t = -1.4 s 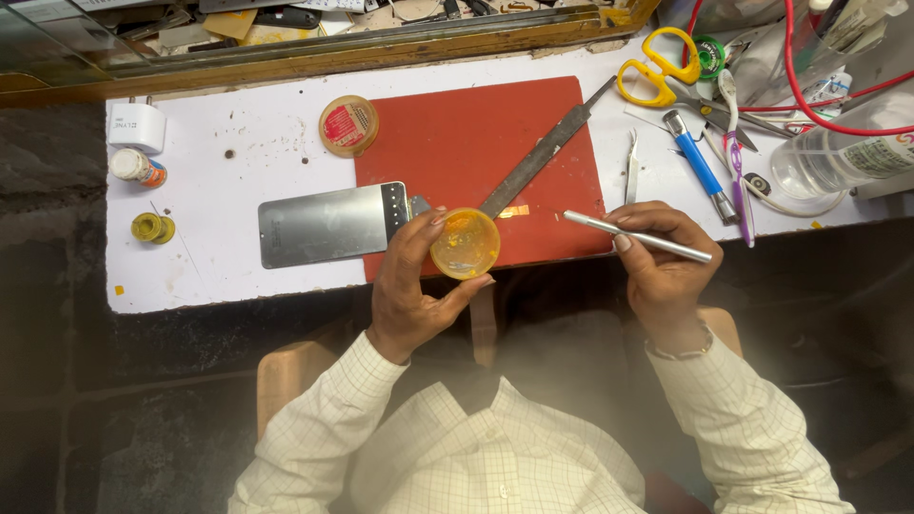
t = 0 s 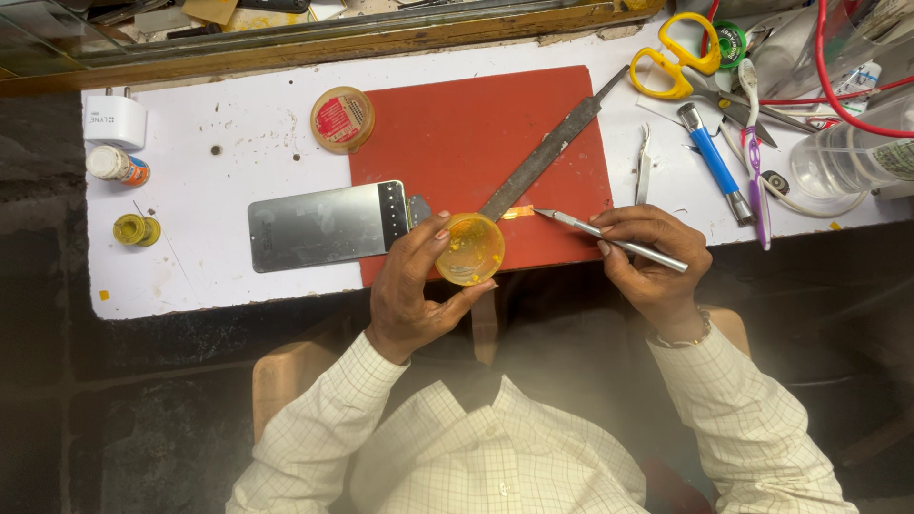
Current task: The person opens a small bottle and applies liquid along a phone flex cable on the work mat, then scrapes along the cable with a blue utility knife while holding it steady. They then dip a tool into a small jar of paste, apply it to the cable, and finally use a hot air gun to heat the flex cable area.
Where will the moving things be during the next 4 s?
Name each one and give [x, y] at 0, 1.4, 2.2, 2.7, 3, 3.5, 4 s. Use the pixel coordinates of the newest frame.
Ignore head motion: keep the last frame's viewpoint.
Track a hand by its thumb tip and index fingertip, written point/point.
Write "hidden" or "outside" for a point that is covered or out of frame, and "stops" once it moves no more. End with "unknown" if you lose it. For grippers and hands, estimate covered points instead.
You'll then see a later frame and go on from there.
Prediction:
small round jar of yellow paste: hidden [467, 249] [467, 249] [468, 249] [468, 249] [467, 250] [325, 182]
silver craft knife: [614, 240] [614, 240] [611, 239] [614, 242] [613, 239] [617, 242] [697, 191]
right hand: [603, 237]/[607, 231] [605, 238]/[608, 232] [601, 236]/[604, 230] [605, 238]/[608, 232] [603, 236]/[605, 230] [608, 237]/[612, 231] [683, 187]/[689, 180]

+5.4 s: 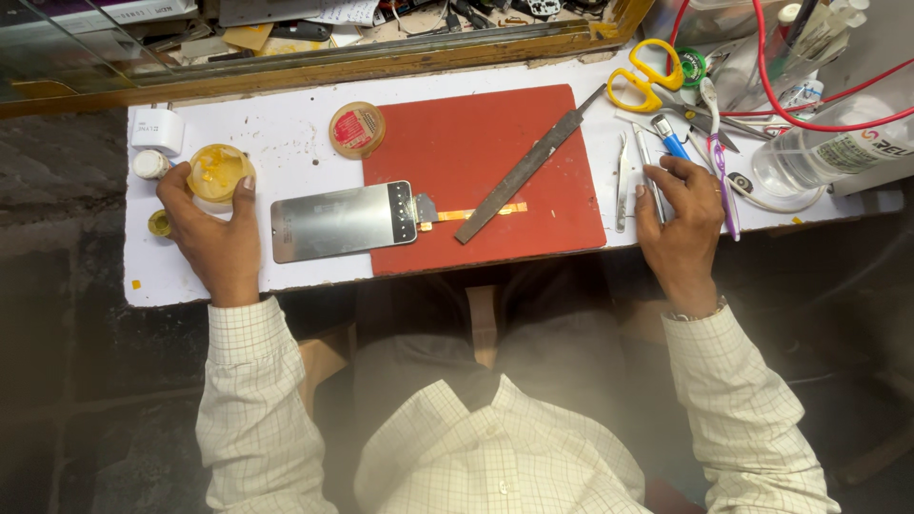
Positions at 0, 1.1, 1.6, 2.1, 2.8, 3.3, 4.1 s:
black hot air gun with hose: hidden hidden hidden hidden [263, 257] [327, 298] [430, 282]
left hand: [250, 187]/[189, 167] [525, 504]/[554, 499] [398, 390]/[395, 390] [456, 352]/[455, 356] [386, 316]/[309, 269] [300, 475]/[307, 333] [340, 396]/[426, 301]

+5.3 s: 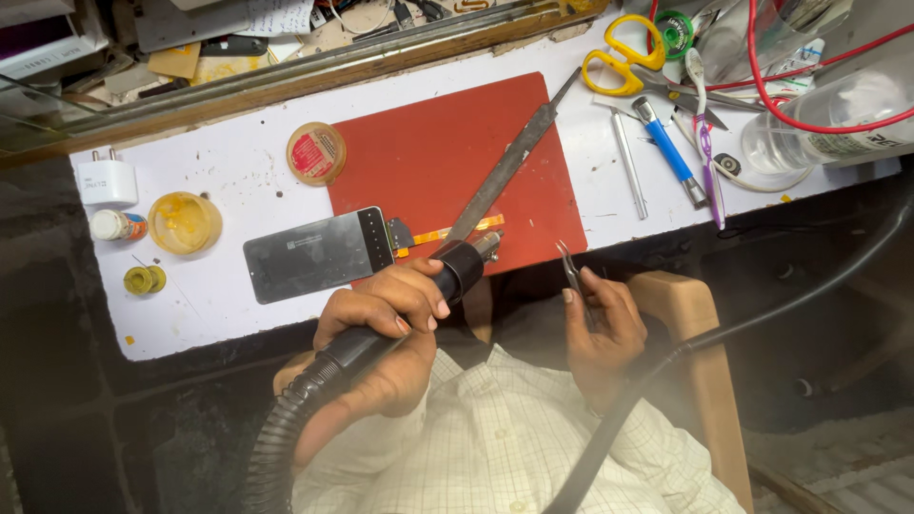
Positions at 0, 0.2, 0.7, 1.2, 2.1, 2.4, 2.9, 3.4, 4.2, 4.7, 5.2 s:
black hot air gun with hose: [403, 308] [403, 306] [401, 303] [402, 300] [402, 300] [402, 300] [403, 298] stops
metal tweezers: [576, 283] [569, 284] [564, 277] [559, 273] [560, 273] [560, 271] [560, 271] [559, 273] stops
left hand: [294, 446]/[390, 326] [297, 444]/[390, 324] [294, 432]/[389, 318] [290, 425]/[390, 316] [294, 429]/[389, 316] [298, 428]/[388, 314] [297, 428]/[390, 316] [298, 426]/[394, 314] [305, 419]/[399, 304] stops
right hand: [572, 292]/[584, 271] [563, 290]/[574, 282] [560, 281]/[565, 278] [559, 280]/[565, 278] [558, 278]/[562, 275] [558, 277]/[562, 275] [559, 277]/[562, 275] [559, 278]/[564, 278] [551, 280]/[558, 281] stops

